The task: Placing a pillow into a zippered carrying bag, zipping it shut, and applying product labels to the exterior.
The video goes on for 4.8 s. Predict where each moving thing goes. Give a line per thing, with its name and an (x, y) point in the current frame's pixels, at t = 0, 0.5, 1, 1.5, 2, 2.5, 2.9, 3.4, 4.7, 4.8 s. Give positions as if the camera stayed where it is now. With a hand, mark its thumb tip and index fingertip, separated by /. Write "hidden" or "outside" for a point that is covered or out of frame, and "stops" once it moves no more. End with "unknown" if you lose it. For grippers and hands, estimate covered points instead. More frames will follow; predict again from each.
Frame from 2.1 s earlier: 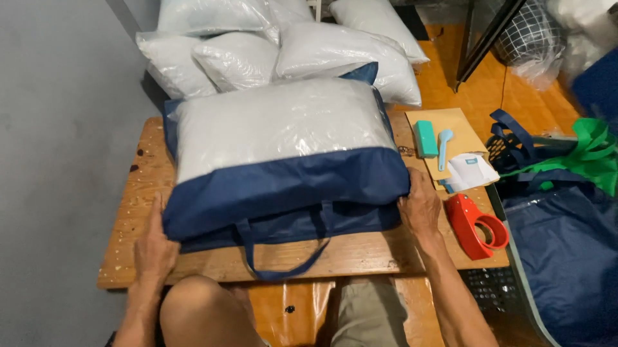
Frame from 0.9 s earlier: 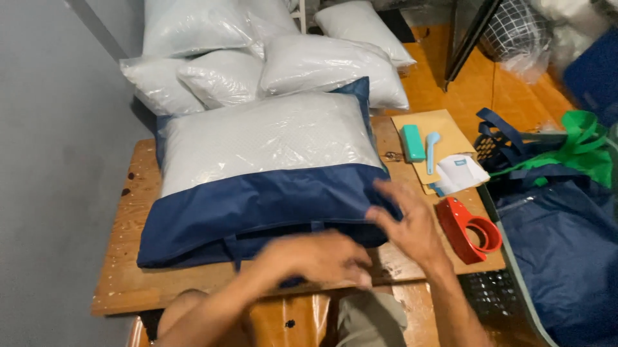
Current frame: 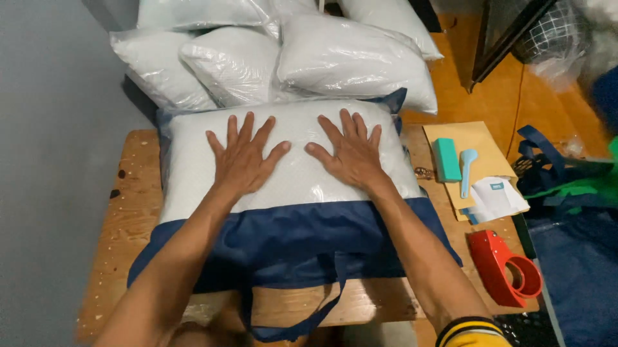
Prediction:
navy and clear carrying bag with white pillow: (288, 188) (285, 183) (284, 199) (287, 200) (289, 189) (291, 194) (292, 198) (290, 193) (290, 202) (290, 206)
left hand: (287, 143)/(272, 121) (258, 98)/(239, 98) (253, 106)/(226, 116) (231, 110)/(215, 112) (281, 172)/(271, 144) (282, 165)/(268, 141) (290, 180)/(270, 137) (302, 191)/(287, 149) (249, 189)/(214, 153) (247, 192)/(213, 152)
right hand: (306, 147)/(320, 121) (282, 92)/(296, 84) (278, 120)/(307, 116) (296, 108)/(331, 105) (281, 172)/(299, 138) (310, 151)/(340, 120) (320, 171)/(349, 131) (307, 188)/(328, 141) (333, 170)/(356, 132) (330, 173)/(357, 131)

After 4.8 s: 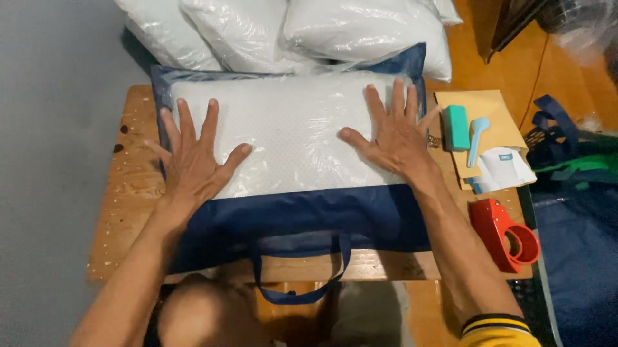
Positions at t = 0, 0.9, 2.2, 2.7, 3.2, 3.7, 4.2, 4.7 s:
navy and clear carrying bag with white pillow: (294, 164) (295, 164) (295, 173) (300, 174) (301, 176) (299, 175) (297, 183) (297, 177)
left hand: (251, 148)/(216, 105) (252, 179)/(217, 129) (143, 258)/(145, 250) (153, 257)/(153, 247) (149, 245)/(147, 238) (136, 245)/(142, 241) (142, 248)/(123, 245) (235, 238)/(231, 249)
right hand: (336, 133)/(366, 91) (289, 205)/(314, 140) (144, 305)/(154, 297) (145, 282)/(154, 279) (171, 278)/(177, 279) (238, 264)/(242, 267) (261, 265)/(268, 258) (264, 254)/(262, 247)

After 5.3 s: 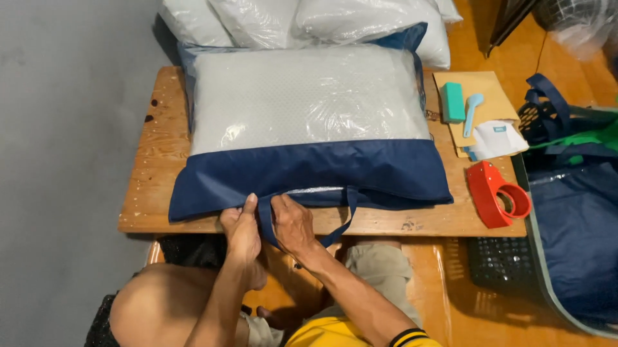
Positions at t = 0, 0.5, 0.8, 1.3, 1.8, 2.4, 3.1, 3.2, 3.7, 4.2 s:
left hand: (257, 194)/(254, 196) (250, 190)/(244, 202) (244, 194)/(230, 207) (344, 195)/(336, 203) (338, 186)/(323, 199) (329, 189)/(317, 203) (334, 197)/(330, 208) (347, 208)/(346, 224) (315, 116)/(293, 73) (319, 83)/(287, 51)
right hand: (273, 209)/(273, 210) (335, 200)/(339, 207) (353, 204)/(361, 205) (370, 203)/(369, 194) (354, 199)/(359, 195) (368, 202)/(365, 205) (466, 179)/(475, 171) (462, 147)/(471, 131) (382, 65)/(395, 61) (371, 33)/(387, 47)

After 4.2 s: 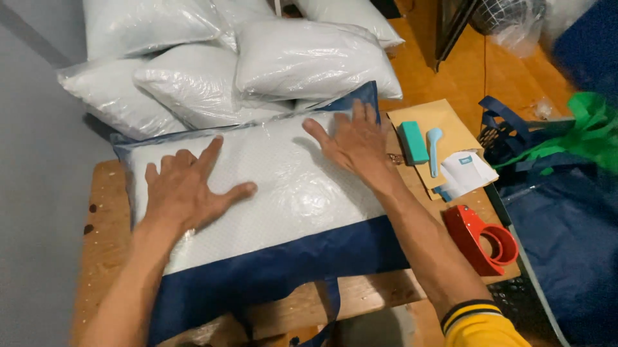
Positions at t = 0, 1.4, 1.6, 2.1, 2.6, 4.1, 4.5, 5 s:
navy and clear carrying bag with white pillow: (270, 212) (272, 204) (266, 199) (267, 208) (266, 206) (257, 213) (264, 209) (270, 205)
left hand: (258, 184)/(219, 145) (123, 178)/(108, 155) (110, 134)/(89, 140) (226, 200)/(186, 162) (248, 255)/(207, 199) (386, 262)/(392, 239) (439, 250)/(433, 249) (430, 251)/(425, 248)
right hand: (303, 120)/(329, 117) (385, 95)/(383, 101) (370, 87)/(383, 87) (329, 174)/(350, 142) (322, 242)/(352, 189) (446, 273)/(442, 261) (440, 269)/(441, 268) outside

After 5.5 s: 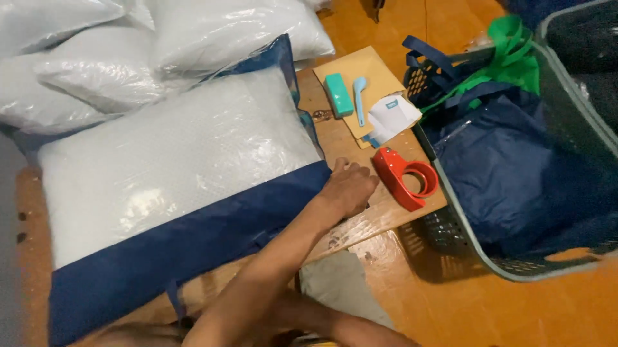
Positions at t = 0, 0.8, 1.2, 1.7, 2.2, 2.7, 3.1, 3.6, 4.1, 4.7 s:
white and blue paper product label: (392, 118) (393, 118) (395, 116) (393, 111) (273, 156) (180, 163) (180, 166) (176, 186) (175, 180) (167, 176)
teal rectangular brush: (338, 95) (338, 95) (338, 95) (338, 95) (338, 95) (337, 90) (329, 76) (153, 124) (190, 129) (247, 97)
left hand: (359, 192)/(368, 191) (303, 252)/(310, 231) (293, 251)/(302, 231) (290, 246)/(294, 224) (161, 203)/(235, 175) (139, 183)/(125, 179) (129, 188)/(119, 184) (133, 196)/(124, 193) (131, 201)/(123, 198) (127, 206)/(118, 201)
right hand: (133, 314)/(142, 320) (399, 116)/(414, 108) (420, 103)/(423, 100) (426, 91)/(422, 86) (293, 178)/(276, 159) (334, 100)/(339, 90) (329, 92)/(333, 75) (165, 141)/(146, 130) (200, 152)/(182, 136) (240, 120)/(250, 86)

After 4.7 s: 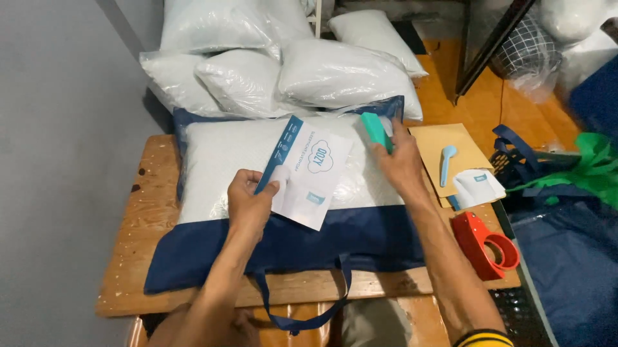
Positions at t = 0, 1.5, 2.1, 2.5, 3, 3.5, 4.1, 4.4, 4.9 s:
white and blue paper product label: (305, 173) (312, 176) (313, 174) (301, 149) (326, 173) (319, 173) (330, 167) (328, 172) (324, 167)
teal rectangular brush: (378, 133) (345, 116) (338, 160) (387, 152) (377, 138) (346, 118) (332, 180) (397, 148) (404, 168)
left hand: (279, 186)/(269, 180) (287, 195)/(281, 189) (286, 191)/(281, 187) (272, 170)/(237, 157) (325, 215)/(331, 207) (345, 248)/(334, 201) (348, 246)/(335, 200) (355, 244)/(337, 198) (326, 193)/(326, 175)
right hand: (375, 148)/(389, 125) (345, 133)/(345, 112) (346, 187)/(339, 163) (390, 164)/(393, 146) (374, 161)/(379, 135) (348, 140)/(341, 120) (350, 194)/(342, 172) (399, 158)/(403, 142) (406, 187)/(418, 165)

